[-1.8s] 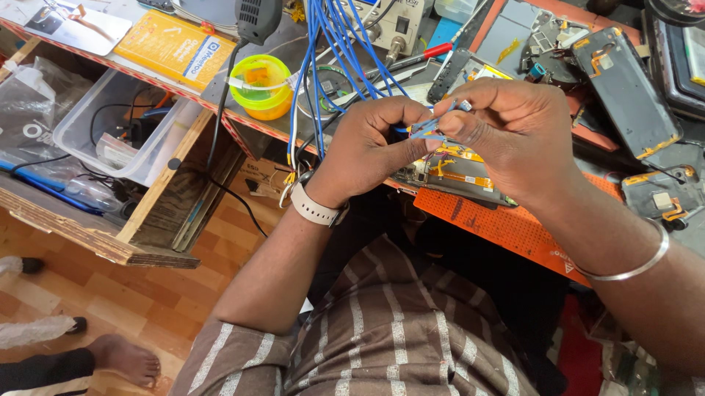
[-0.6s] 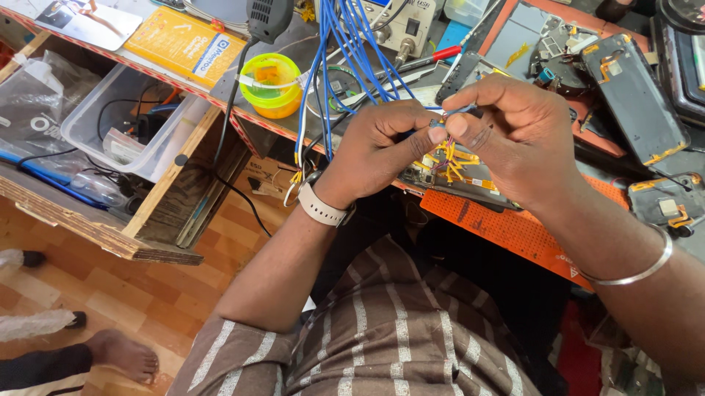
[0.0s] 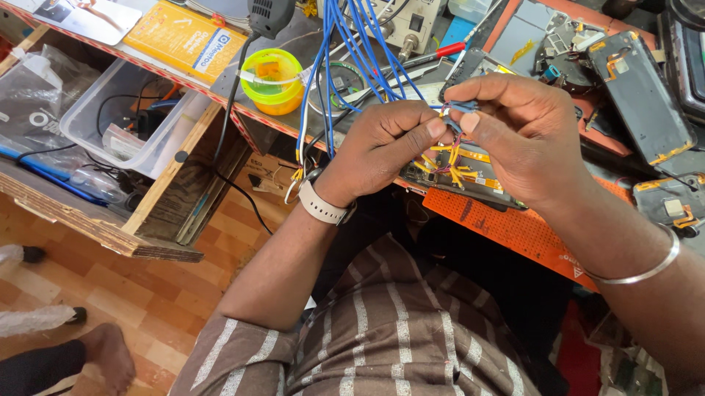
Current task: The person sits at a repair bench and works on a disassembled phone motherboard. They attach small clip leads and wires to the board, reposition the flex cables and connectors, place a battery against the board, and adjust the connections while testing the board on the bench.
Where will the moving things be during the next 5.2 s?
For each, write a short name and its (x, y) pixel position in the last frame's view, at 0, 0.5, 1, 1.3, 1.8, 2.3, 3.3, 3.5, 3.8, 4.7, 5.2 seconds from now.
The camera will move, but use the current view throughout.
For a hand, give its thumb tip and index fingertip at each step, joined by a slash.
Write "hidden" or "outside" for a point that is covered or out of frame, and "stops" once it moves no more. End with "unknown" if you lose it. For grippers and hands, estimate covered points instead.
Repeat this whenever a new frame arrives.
bundle of blue test leads with yellow connectors: (369, 66) (371, 65) (322, 78) (302, 96) (304, 77) (332, 63) (337, 76) stops
left hand: (440, 127)/(447, 142) (427, 113)/(433, 136) (296, 78)/(324, 119) (308, 141)/(326, 170) (382, 133)/(388, 109) (414, 139)/(407, 132) (430, 157)/(426, 148) (432, 157)/(427, 148) (431, 155)/(426, 147) (452, 178)/(402, 133) (426, 156)/(405, 118)
right hand: (466, 118)/(453, 98) (471, 110)/(460, 95) (436, 164)/(424, 128) (418, 195)/(417, 151) (418, 193)/(418, 153) (429, 164)/(431, 116) (437, 138)/(439, 134) (438, 139)/(435, 133) (445, 135)/(434, 130) (452, 122)/(451, 105) (460, 134)/(452, 129)

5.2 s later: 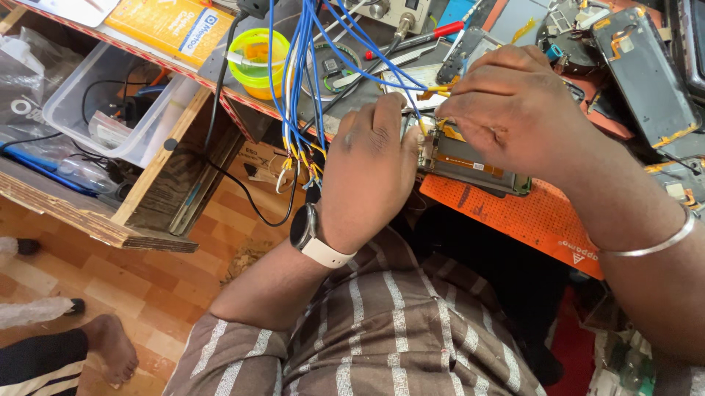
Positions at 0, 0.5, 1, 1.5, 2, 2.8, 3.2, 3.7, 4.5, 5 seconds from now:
bundle of blue test leads with yellow connectors: (325, 61) (341, 49) (344, 49) (343, 56) (335, 64) (328, 65) (333, 69) (329, 72) (332, 40) (338, 27)
open phone frame with motherboard: (463, 156) (468, 156) (468, 158) (467, 159) (460, 163) (458, 168) (459, 162) (456, 162) (440, 162) (438, 159)
left hand: (423, 141)/(400, 101) (448, 191)/(422, 107) (422, 183)/(429, 102) (426, 186)/(423, 115) (426, 186)/(423, 122) (442, 124)/(432, 92) (420, 178)/(420, 124) (419, 194)/(424, 126) (418, 193)/(420, 132) (421, 199)/(431, 128)
right hand: (458, 118)/(449, 112) (487, 108)/(480, 100) (469, 121)/(465, 106) (470, 139)/(456, 128) (458, 150)/(450, 137) (458, 152)/(455, 139) (465, 153)/(454, 143) (460, 154)/(447, 145) (453, 168)/(449, 156) (453, 179)/(459, 166)

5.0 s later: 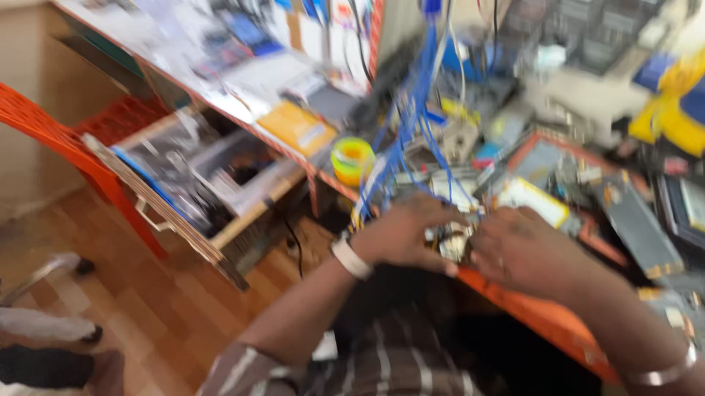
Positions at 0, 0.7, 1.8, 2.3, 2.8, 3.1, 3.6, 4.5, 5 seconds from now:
bundle of blue test leads with yellow connectors: (410, 148) (404, 167) (402, 171) (398, 171) (398, 172) (401, 170) (401, 164) (405, 152) (408, 148)
open phone frame with motherboard: (468, 247) (483, 251) (486, 254) (483, 256) (488, 256) (489, 257) (490, 256) (473, 256) (473, 255)
left hand: (452, 275)/(465, 223) (445, 260)/(434, 226) (454, 267)/(459, 241) (455, 266)/(466, 233) (452, 268)/(469, 237) (457, 264)/(468, 240) (463, 250)/(459, 235) (466, 248)/(475, 226) (465, 254)/(477, 226)
right hand: (479, 267)/(485, 258) (490, 252)/(483, 242) (488, 248)/(481, 240) (490, 253)/(480, 245) (489, 248)/(487, 236) (493, 276)/(494, 264) (489, 275)/(489, 268) (483, 276)/(489, 271) (489, 278)/(495, 273)

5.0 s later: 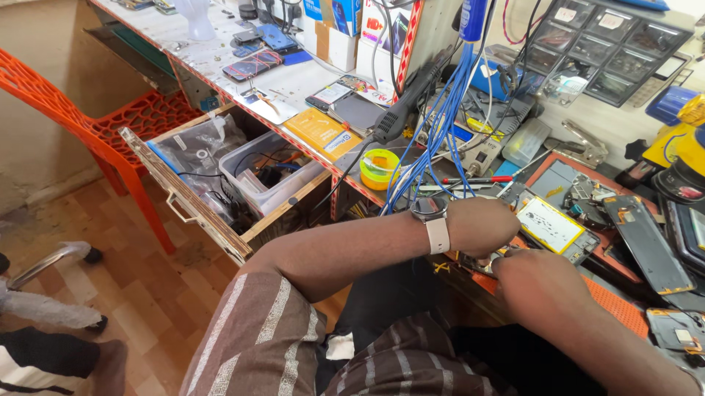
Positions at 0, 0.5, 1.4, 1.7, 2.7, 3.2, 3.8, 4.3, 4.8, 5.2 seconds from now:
bundle of blue test leads with yellow connectors: (432, 160) (429, 160) (420, 174) (419, 174) (422, 165) (428, 155) stops
open phone frame with motherboard: (489, 265) (487, 265) (506, 267) (505, 266) (506, 263) (503, 262) stops
left hand: (482, 263)/(495, 237) (482, 260)/(492, 238) (484, 258)/(493, 235) (483, 258)/(494, 233) (491, 249)/(502, 234) (481, 264)/(486, 243) (484, 258)/(489, 243) (480, 262)/(487, 243) stops

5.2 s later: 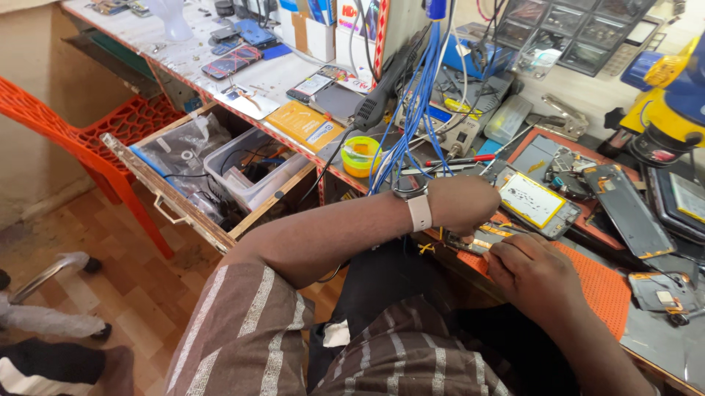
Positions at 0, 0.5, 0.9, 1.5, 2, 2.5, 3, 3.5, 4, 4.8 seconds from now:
bundle of blue test leads with yellow connectors: (408, 143) (407, 144) (409, 144) (420, 143) (423, 144) (421, 143) (420, 150) (424, 151) (402, 163) (402, 163)
white phone battery with yellow edges: (531, 199) (531, 199) (531, 199) (531, 199) (531, 199) (531, 199) (531, 199) (531, 199) (527, 198) (534, 217)
left hand: (464, 241)/(469, 224) (464, 241)/(467, 227) (466, 238)/(468, 224) (465, 240)/(461, 228) (464, 240)/(463, 229) (466, 241)/(467, 232) (467, 241)/(469, 229) (477, 219)/(477, 200) (459, 186)/(459, 165) (461, 247)/(460, 217)
right hand: (486, 257)/(495, 254) (486, 256)/(495, 252) (487, 256)/(495, 253) (489, 260)/(497, 257) (490, 259)/(499, 257) (492, 259)/(498, 255) (545, 203)/(555, 195) (532, 222)/(555, 196) (526, 224)/(553, 192) (544, 230)/(551, 213)

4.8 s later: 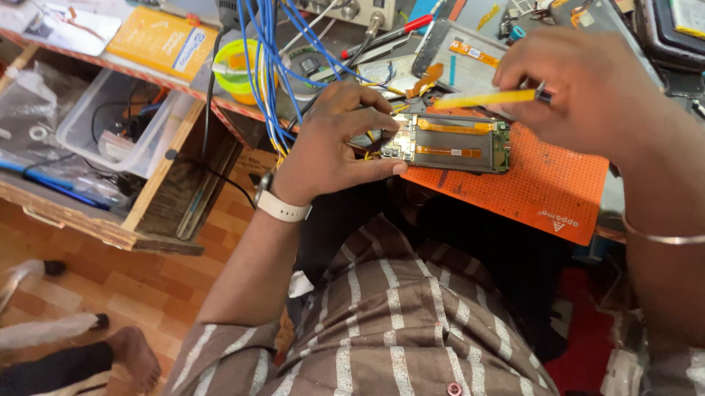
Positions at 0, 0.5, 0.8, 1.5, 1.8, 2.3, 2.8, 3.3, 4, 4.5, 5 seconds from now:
white phone battery with yellow edges: (487, 99) (455, 140) (444, 140) (444, 140) (443, 139) (448, 142) (451, 144) (448, 143) stops
right hand: (502, 113)/(508, 87) (478, 188)/(472, 136) (469, 173)/(461, 132) (429, 175)/(425, 115) (415, 174)/(418, 114) (431, 166)/(429, 117) (437, 173)/(425, 129) (435, 176)/(421, 135) (439, 198)/(423, 132) (450, 203)/(428, 128) (450, 214)/(422, 132)

